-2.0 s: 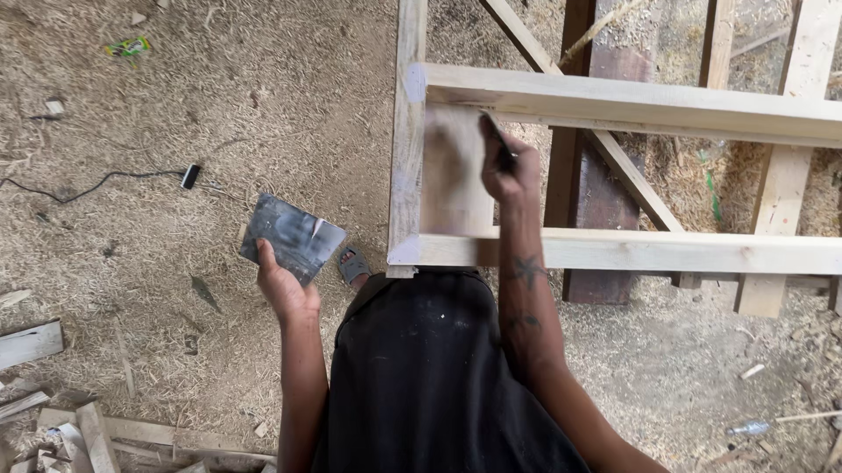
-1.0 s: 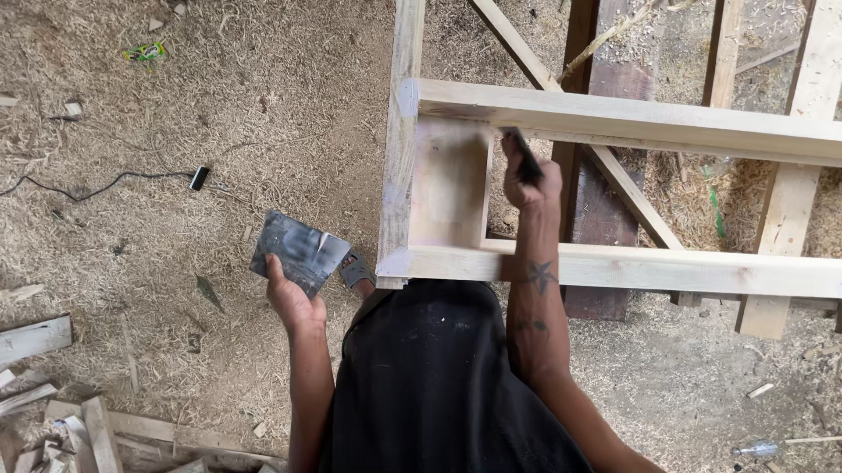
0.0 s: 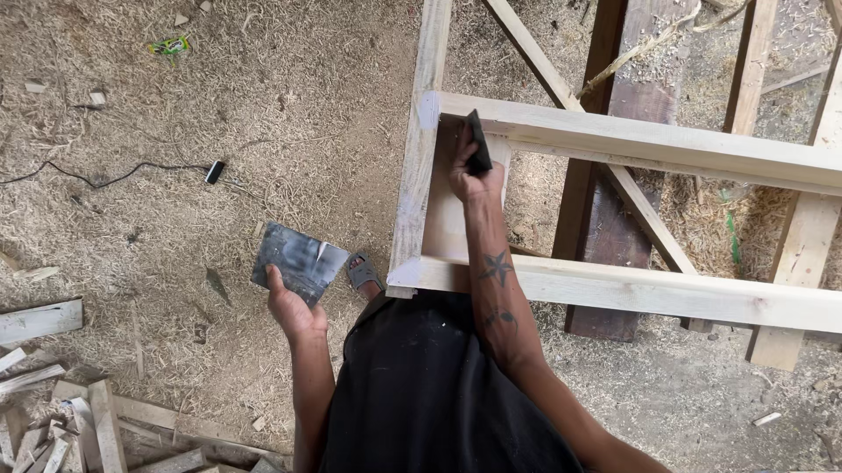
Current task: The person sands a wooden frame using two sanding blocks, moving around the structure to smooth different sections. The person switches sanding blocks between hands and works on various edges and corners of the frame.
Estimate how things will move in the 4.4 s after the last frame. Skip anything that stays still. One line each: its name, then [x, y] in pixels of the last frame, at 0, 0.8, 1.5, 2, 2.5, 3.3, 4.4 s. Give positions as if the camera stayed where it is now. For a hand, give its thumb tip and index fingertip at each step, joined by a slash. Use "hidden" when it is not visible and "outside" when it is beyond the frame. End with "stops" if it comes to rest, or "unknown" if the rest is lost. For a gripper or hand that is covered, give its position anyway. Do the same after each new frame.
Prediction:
large metal putty plate: [299, 263] [298, 260] [298, 251] [265, 283] [230, 282] [130, 305] [93, 280]
small metal scraper blade: [478, 142] [713, 205] [390, 284] [329, 319] [368, 219] [200, 285] [253, 283]
left hand: [269, 270]/[280, 258] [267, 265]/[277, 251] [263, 263]/[292, 250] [225, 302]/[263, 268] [199, 298]/[239, 310] [109, 337]/[143, 310] [28, 295]/[84, 259]
right hand: [479, 142]/[466, 125] [717, 212]/[718, 184] [403, 311]/[389, 295] [339, 349]/[326, 319] [374, 225]/[362, 206] [220, 336]/[174, 330] [263, 274]/[259, 260]

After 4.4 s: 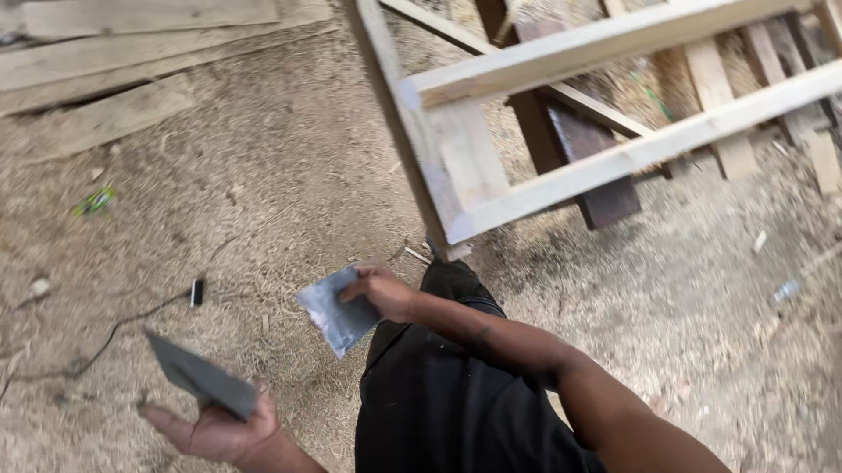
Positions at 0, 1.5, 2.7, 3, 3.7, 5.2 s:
large metal putty plate: [200, 376] [542, 324] [592, 138] [609, 137] [621, 129] [623, 133]
small metal scraper blade: [338, 309] [686, 316] [779, 106] [742, 98] [725, 119] [687, 107]
left hand: [152, 414]/[183, 361] [530, 319]/[526, 297] [590, 147]/[567, 142] [606, 140]/[591, 135] [616, 140]/[619, 137] [616, 136]/[621, 145]
right hand: [344, 296]/[333, 287] [705, 317]/[684, 293] [792, 108]/[785, 97] [760, 97]/[742, 97] [738, 117]/[717, 119] [716, 94]/[698, 102]

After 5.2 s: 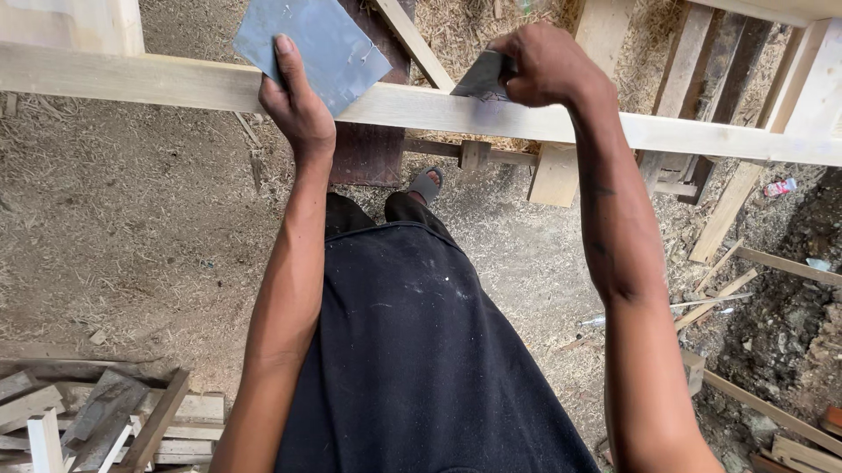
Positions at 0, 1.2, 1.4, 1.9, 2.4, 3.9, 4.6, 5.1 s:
large metal putty plate: [312, 53] [311, 39] [310, 37] [269, 69] [265, 137] [315, 37] [323, 36] [335, 27]
small metal scraper blade: [482, 76] [487, 145] [495, 169] [515, 210] [572, 195] [590, 245] [537, 236] [381, 256]
left hand: [282, 48]/[312, 72] [281, 46]/[302, 34] [280, 45]/[305, 49] [262, 63]/[237, 48] [249, 123]/[199, 108] [295, 34]/[322, 70] [302, 32]/[323, 50] [314, 24]/[331, 52]
right hand: [521, 79]/[499, 78] [494, 167]/[469, 144] [515, 187]/[489, 167] [513, 214]/[508, 203] [591, 203]/[587, 183] [590, 256]/[591, 245] [543, 244]/[531, 230] [391, 267]/[383, 249]

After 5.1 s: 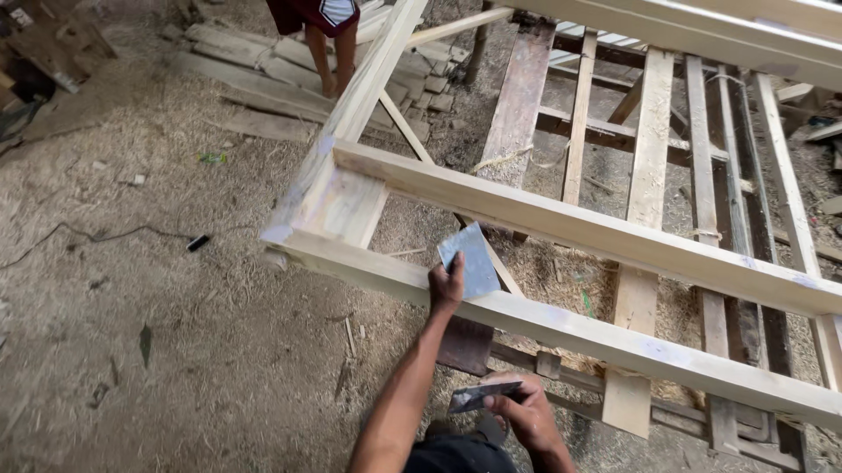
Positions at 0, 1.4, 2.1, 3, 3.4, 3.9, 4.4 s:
large metal putty plate: [470, 261] [10, 423] [19, 320] [182, 94] [262, 41] outside outside
small metal scraper blade: [483, 395] outside outside [206, 75] [253, 1] outside outside
left hand: [461, 257]/[463, 275] outside/[23, 410] outside/[26, 315] [164, 84]/[183, 94] [244, 30]/[256, 50] outside outside
right hand: [490, 404]/[484, 392] outside [34, 282]/outside [206, 88]/[198, 72] [250, 7]/[249, 2] outside outside

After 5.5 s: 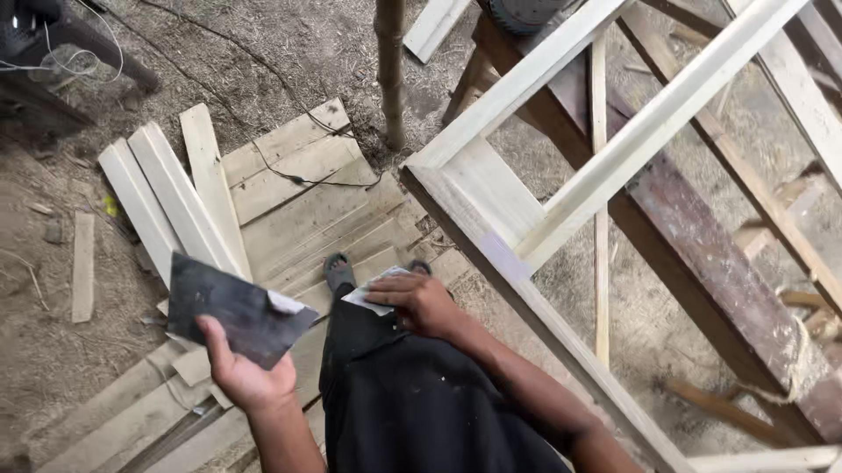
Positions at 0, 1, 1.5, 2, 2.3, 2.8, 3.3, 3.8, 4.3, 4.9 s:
large metal putty plate: [237, 311] [283, 248] [324, 228] [351, 226] [330, 220] [255, 252] [248, 237] [256, 255] [253, 252] [264, 240]
small metal scraper blade: [378, 292] [382, 255] [437, 244] [433, 251] [399, 278] [432, 177] [423, 183] [425, 196] [434, 178] [347, 250]
left hand: [208, 330]/[220, 297] [253, 236]/[275, 220] [297, 220]/[315, 209] [337, 227]/[348, 259] [302, 221]/[324, 229] [225, 256]/[242, 242] [217, 244]/[241, 232] [225, 259]/[248, 249] [222, 254]/[244, 240] [232, 237]/[255, 220]
right hand: [400, 312]/[367, 295] [403, 270]/[382, 250] [460, 265]/[442, 240] [451, 267]/[421, 253] [437, 290]/[399, 279] [428, 182]/[415, 179] [433, 196]/[415, 186] [425, 208]/[405, 197] [421, 187]/[414, 176] [369, 270]/[342, 246]

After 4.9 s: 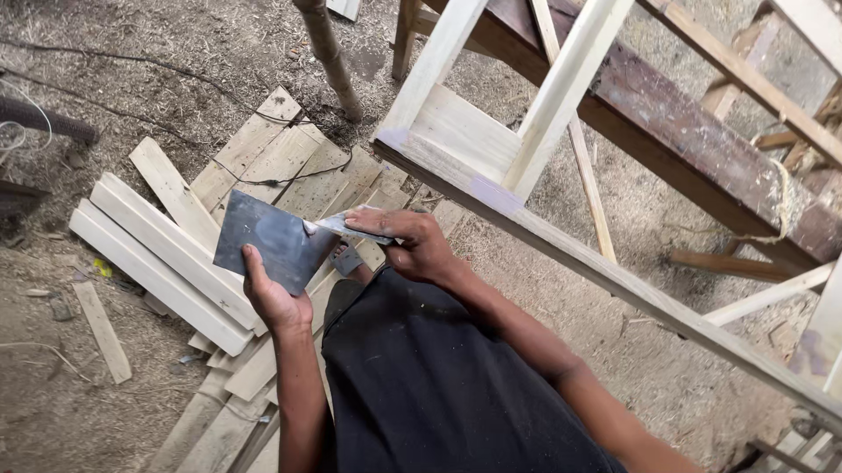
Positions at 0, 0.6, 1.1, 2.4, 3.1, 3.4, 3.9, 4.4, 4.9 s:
large metal putty plate: [274, 243] [271, 226] [253, 251] [364, 213] [378, 188] [385, 191] [400, 200] [429, 237] [429, 264]
small metal scraper blade: [355, 229] [360, 261] [361, 237] [470, 199] [476, 183] [475, 191] [497, 205] [493, 265] [492, 318]
left hand: [244, 249]/[258, 226] [246, 243]/[279, 211] [224, 267]/[233, 227] [342, 206]/[347, 191] [377, 161]/[380, 151] [387, 157]/[389, 148] [397, 181]/[404, 168] [409, 224]/[427, 212] [416, 255]/[428, 243]
right hand: [381, 241]/[350, 227] [401, 302]/[353, 285] [391, 269]/[357, 258] [490, 211]/[472, 194] [497, 204]/[482, 185] [496, 213]/[480, 194] [514, 228]/[503, 206] [498, 276]/[493, 255] [499, 331]/[490, 311]

